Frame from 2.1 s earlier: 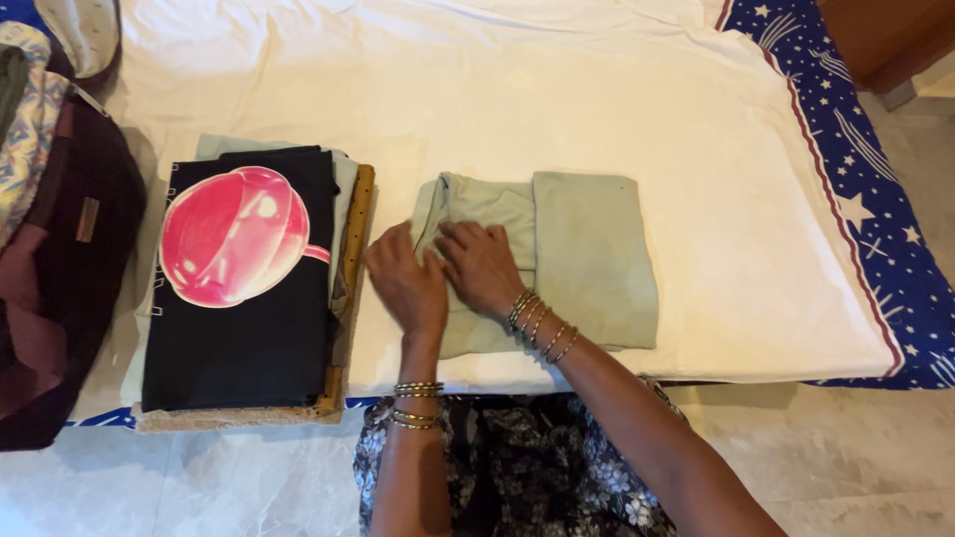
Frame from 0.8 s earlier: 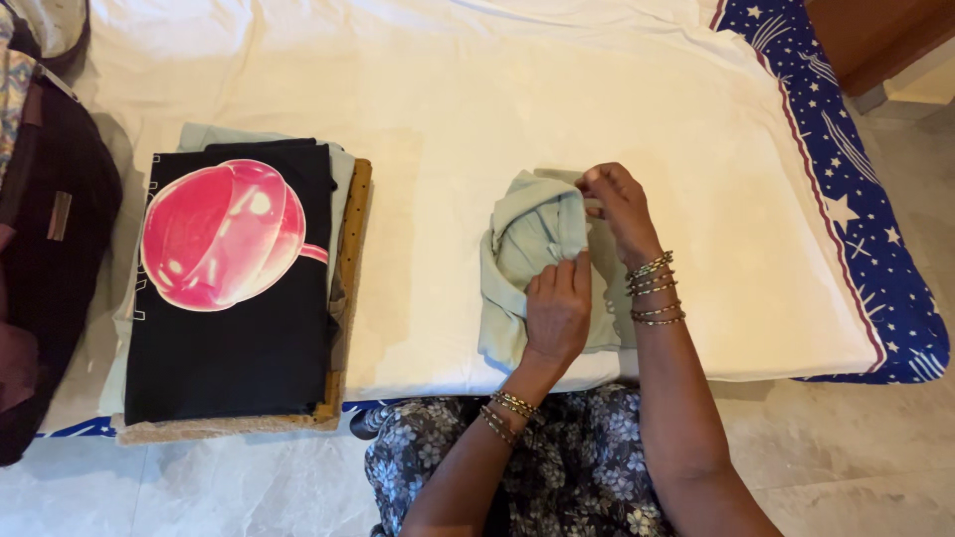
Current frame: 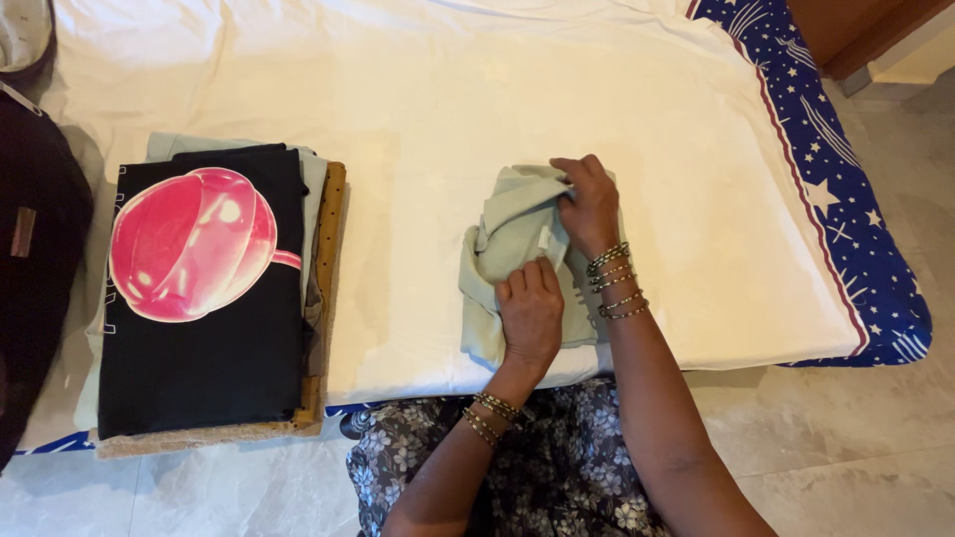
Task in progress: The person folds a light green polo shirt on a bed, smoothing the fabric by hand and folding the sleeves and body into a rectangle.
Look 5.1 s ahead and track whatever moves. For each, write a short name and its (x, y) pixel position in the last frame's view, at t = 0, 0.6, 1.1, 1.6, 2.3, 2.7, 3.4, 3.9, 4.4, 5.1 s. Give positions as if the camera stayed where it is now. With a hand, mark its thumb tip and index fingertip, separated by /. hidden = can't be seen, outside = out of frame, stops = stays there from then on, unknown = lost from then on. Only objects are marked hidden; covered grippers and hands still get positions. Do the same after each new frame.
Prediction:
light green polo shirt: (540, 267) (546, 261) (539, 260) (548, 257) (559, 267) (557, 266) (561, 255) (553, 257) (547, 252) (554, 257)
left hand: (543, 283)/(537, 256) (545, 285)/(538, 267) (534, 284)/(530, 264) (537, 290)/(538, 279) (585, 245)/(580, 189) (575, 237)/(574, 192) (567, 226)/(539, 187) (519, 217)/(493, 184) (531, 226)/(526, 185) (531, 236)/(506, 177)
right hand: (564, 196)/(552, 162) (497, 225)/(489, 240) (509, 222)/(499, 209) (483, 234)/(505, 196) (587, 215)/(604, 163) (561, 218)/(576, 181) (568, 199)/(569, 180) (572, 211)/(572, 205) (532, 203)/(526, 172) (513, 199)/(517, 174)

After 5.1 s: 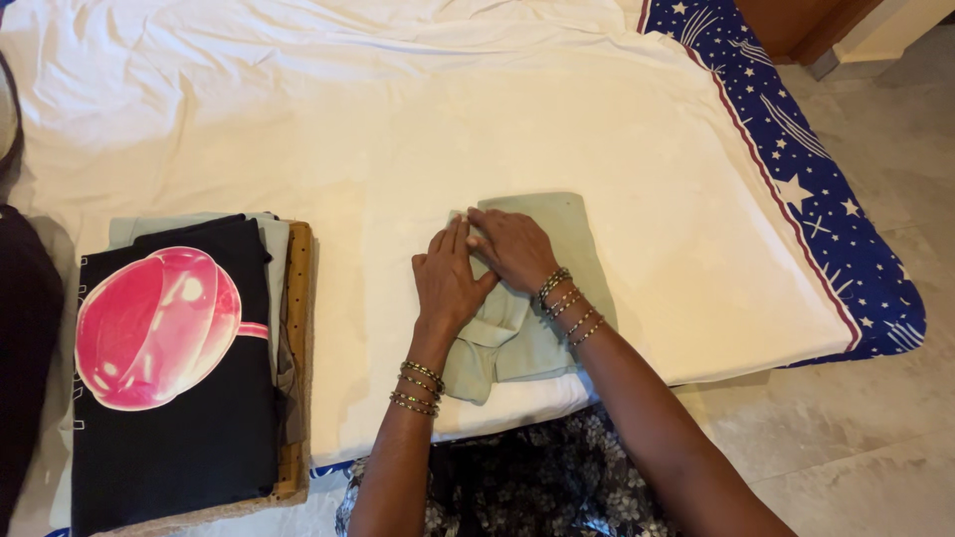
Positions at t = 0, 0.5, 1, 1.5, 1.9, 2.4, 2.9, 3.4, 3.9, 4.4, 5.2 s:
left hand: (495, 275)/(462, 220) (467, 249)/(451, 223) (456, 253)/(452, 239) (440, 242)/(436, 239) (510, 262)/(513, 253) (489, 247)/(495, 246) (467, 244)/(471, 235) (463, 245)/(464, 243) (463, 246)/(458, 249) (535, 296)/(519, 272) (457, 292)/(445, 286)
right hand: (472, 241)/(475, 214) (529, 225)/(538, 219) (522, 242)/(523, 234) (536, 260)/(548, 267) (526, 236)/(539, 245) (525, 225)/(525, 243) (513, 241)/(521, 238) (512, 245)/(521, 242) (513, 246)/(518, 245) (532, 232)/(537, 226) (532, 221)/(533, 217)

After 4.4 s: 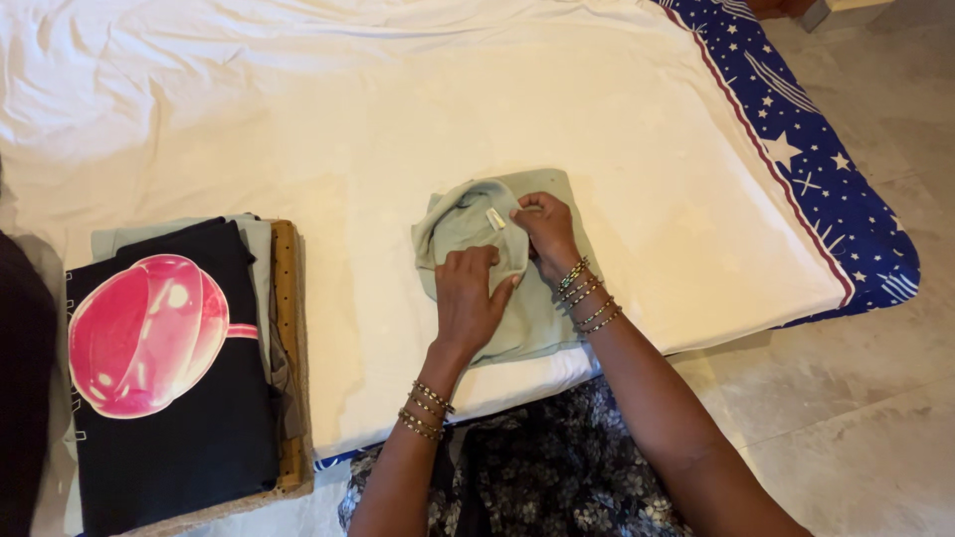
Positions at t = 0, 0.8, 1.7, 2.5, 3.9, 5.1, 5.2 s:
light green polo shirt: (507, 265) (500, 266) (501, 275) (503, 273) (482, 291) (473, 290) (471, 290)
left hand: (515, 279)/(497, 256) (438, 282)/(425, 277) (452, 272)/(449, 265) (548, 313)/(518, 272) (422, 305)/(375, 271) (447, 298)/(430, 260) (439, 292)/(415, 257)
right hand: (512, 214)/(516, 209) (512, 204)/(514, 200) (495, 261)/(509, 268) (534, 201)/(528, 199) (513, 310)/(518, 257) (498, 384)/(493, 317) (504, 379)/(487, 325)

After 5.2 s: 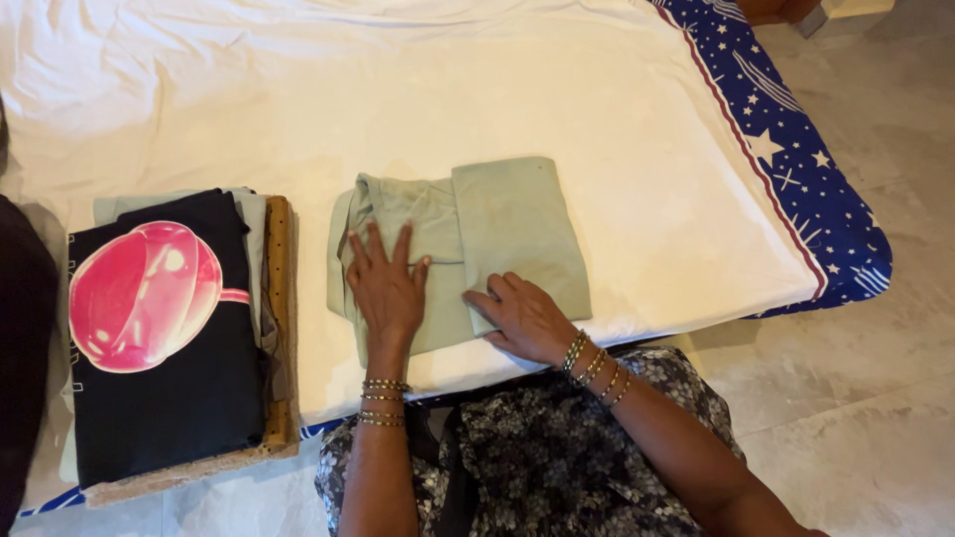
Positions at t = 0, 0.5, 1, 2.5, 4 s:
left hand: (427, 258)/(406, 224) (409, 259)/(389, 228) (390, 262)/(390, 249) (397, 240)/(397, 231) (366, 258)/(363, 236)
right hand: (487, 342)/(472, 289) (454, 294)/(455, 256) (408, 245)/(422, 199) (434, 207)/(436, 203) (405, 367)/(387, 306)

